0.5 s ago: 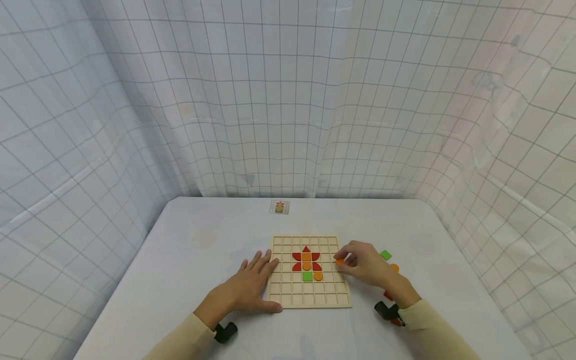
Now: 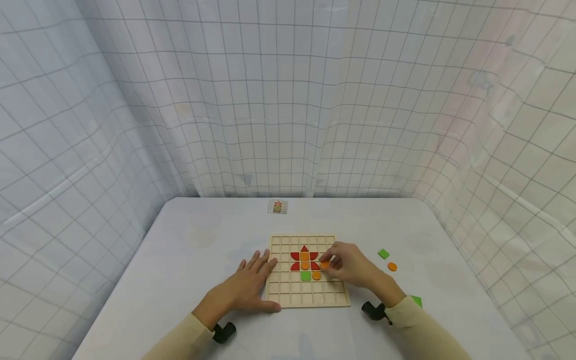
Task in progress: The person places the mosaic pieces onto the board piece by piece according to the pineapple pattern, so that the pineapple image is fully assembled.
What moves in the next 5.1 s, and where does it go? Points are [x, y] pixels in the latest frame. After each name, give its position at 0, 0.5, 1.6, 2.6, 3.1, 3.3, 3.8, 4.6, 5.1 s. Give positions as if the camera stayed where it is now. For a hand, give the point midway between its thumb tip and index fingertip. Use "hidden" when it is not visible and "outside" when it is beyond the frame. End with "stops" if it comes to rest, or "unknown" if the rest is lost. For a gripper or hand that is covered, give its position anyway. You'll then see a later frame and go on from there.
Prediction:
orange circle tile: [325, 265] [310, 271] hidden [295, 276] stops
right hand: [315, 267] [299, 274] [285, 280] [300, 272] [331, 263] [346, 261] [371, 261] [382, 269] [382, 269]

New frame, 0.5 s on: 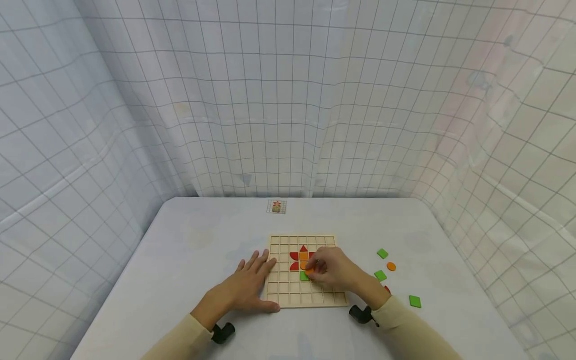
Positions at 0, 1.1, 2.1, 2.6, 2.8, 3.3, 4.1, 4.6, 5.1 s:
orange circle tile: [310, 271] hidden [294, 276] stops
right hand: [298, 274] [284, 280] [299, 272] [330, 263] [345, 261] [370, 261] [382, 269] stops

